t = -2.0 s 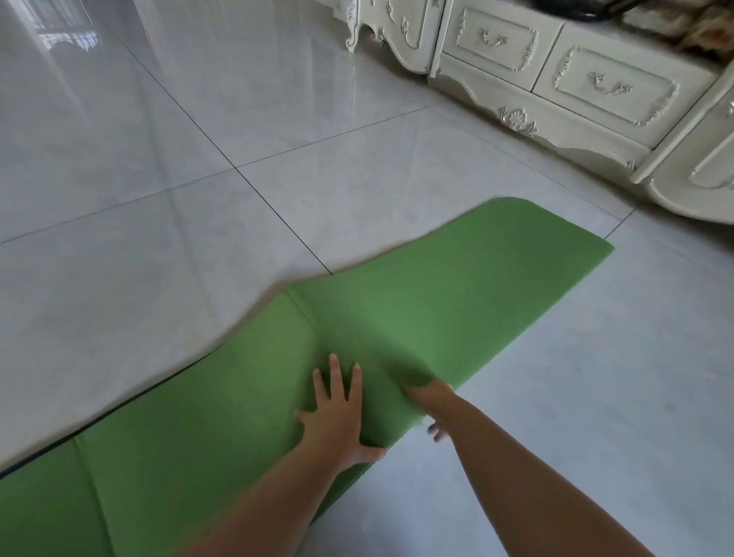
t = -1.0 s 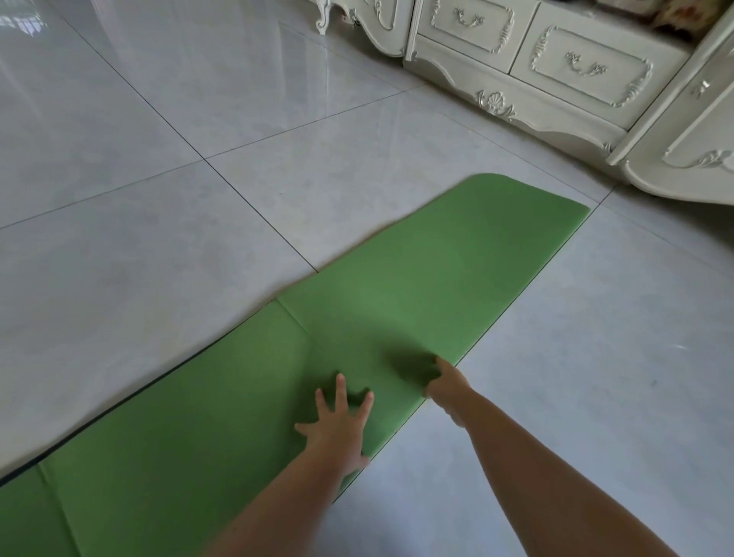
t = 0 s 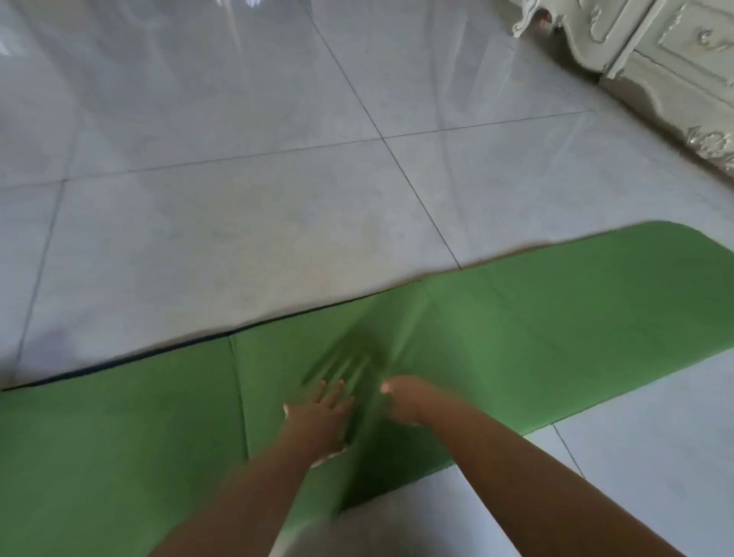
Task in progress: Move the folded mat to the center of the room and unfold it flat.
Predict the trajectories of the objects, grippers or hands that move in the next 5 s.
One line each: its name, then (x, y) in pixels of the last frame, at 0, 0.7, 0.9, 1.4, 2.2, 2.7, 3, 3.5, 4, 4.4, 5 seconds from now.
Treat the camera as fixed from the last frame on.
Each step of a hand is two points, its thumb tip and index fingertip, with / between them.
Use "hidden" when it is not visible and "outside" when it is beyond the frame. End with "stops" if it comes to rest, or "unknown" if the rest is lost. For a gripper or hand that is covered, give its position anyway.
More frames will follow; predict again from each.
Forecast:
green foldable yoga mat: (367, 396) (367, 396) (367, 396) (352, 379) (344, 383) (337, 392) (334, 397) (355, 393) stops
left hand: (347, 444)/(352, 390) outside outside outside outside outside outside (174, 509)/(97, 490) (314, 491)/(311, 409) (340, 466)/(329, 387) (251, 451)/(237, 375)
right hand: (391, 402)/(386, 381) (182, 544)/(175, 493) outside/(151, 498) outside/(142, 494) (196, 555)/(145, 492) outside/(141, 501) (191, 550)/(151, 495) (257, 473)/(227, 428) (405, 423)/(388, 386) (397, 429)/(387, 376) (296, 416)/(281, 367)

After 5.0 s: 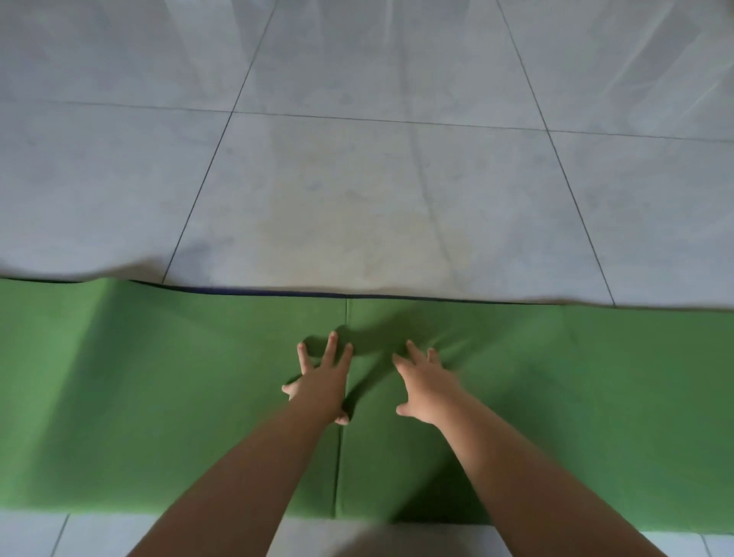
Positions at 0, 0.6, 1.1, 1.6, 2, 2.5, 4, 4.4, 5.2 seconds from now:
green foldable yoga mat: (464, 402) (464, 402) (464, 402) (467, 397) (475, 403) (526, 426) outside (515, 75) (443, 146)
left hand: (347, 422)/(348, 341) (347, 420)/(348, 336) (348, 421)/(348, 337) (348, 419)/(349, 335) (357, 329)/(355, 266) (340, 308)/(331, 295) unknown
right hand: (399, 406)/(392, 349) (397, 393)/(395, 340) (401, 359)/(402, 303) (402, 341)/(403, 301) (439, 313)/(406, 290) (544, 307)/(498, 285) outside outside (314, 238)/(311, 217)

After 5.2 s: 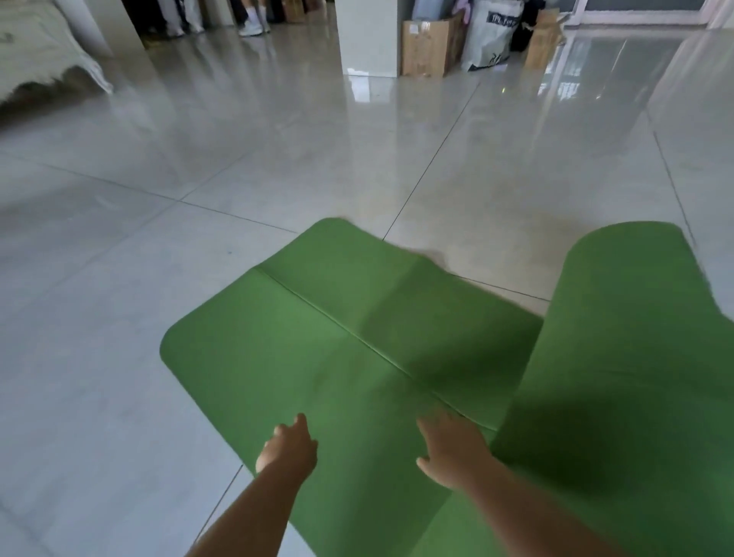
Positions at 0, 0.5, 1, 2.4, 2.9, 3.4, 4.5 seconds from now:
green foldable yoga mat: (585, 402) (508, 439) (450, 438) (392, 441) (403, 438) (412, 436) (444, 432)
left hand: (314, 439)/(300, 418) (262, 453)/(247, 463) (202, 456)/(200, 463) outside outside outside (279, 537)/(271, 486)
right hand: (417, 451)/(418, 417) (334, 507)/(348, 455) (283, 537)/(295, 454) outside/(244, 513) outside/(248, 525) outside/(247, 528) (287, 545)/(298, 500)

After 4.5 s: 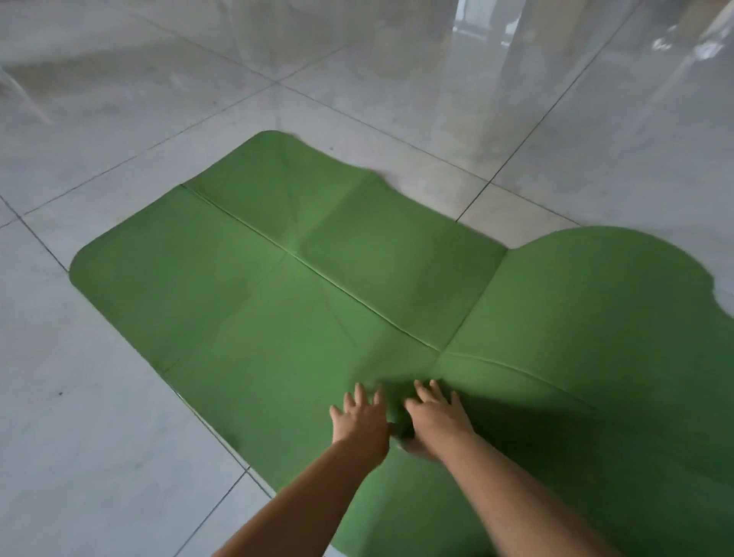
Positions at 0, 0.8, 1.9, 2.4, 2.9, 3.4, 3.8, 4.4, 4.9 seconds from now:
green foldable yoga mat: (539, 379) (539, 379) (584, 449) (613, 479) (619, 482) (626, 500) (614, 488) (603, 482) (552, 439)
left hand: (387, 424)/(377, 378) outside outside outside outside outside outside outside outside
right hand: (397, 432)/(403, 397) outside outside outside outside outside outside outside outside

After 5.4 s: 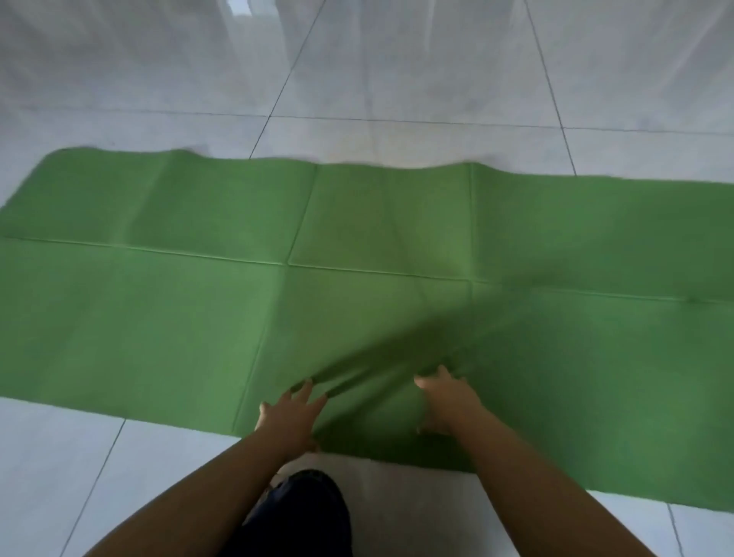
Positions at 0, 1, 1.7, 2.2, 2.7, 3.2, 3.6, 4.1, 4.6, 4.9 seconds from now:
left hand: (317, 446)/(326, 389) (266, 389)/(250, 333) (88, 269)/(65, 284) (92, 274)/(59, 294) (92, 274)/(58, 292) (91, 275)/(58, 291) (91, 275)/(57, 290) (98, 266)/(62, 287) (206, 254)/(180, 247) (205, 254)/(180, 247)
right hand: (413, 428)/(414, 377) (269, 336)/(271, 305) (130, 256)/(122, 247) (116, 241)/(99, 222) (158, 185)/(167, 166) (91, 260)/(69, 253) (134, 204)/(131, 188) (161, 235)/(153, 220) (208, 245)/(198, 231) (299, 187)/(305, 166)

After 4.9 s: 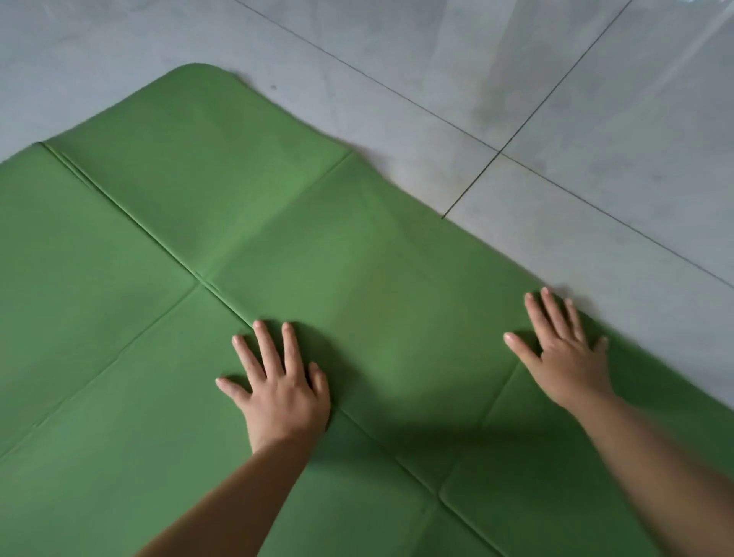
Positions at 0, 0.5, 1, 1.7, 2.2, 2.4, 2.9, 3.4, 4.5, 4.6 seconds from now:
left hand: (309, 361)/(280, 322) (308, 361)/(281, 322) (316, 395)/(300, 332) outside outside/(330, 550) outside outside outside/(667, 554) outside/(635, 553) outside/(632, 556)
right hand: (513, 334)/(534, 290) (337, 381)/(355, 329) (476, 446)/(502, 390) outside/(350, 502) outside outside outside outside/(672, 550) outside outside

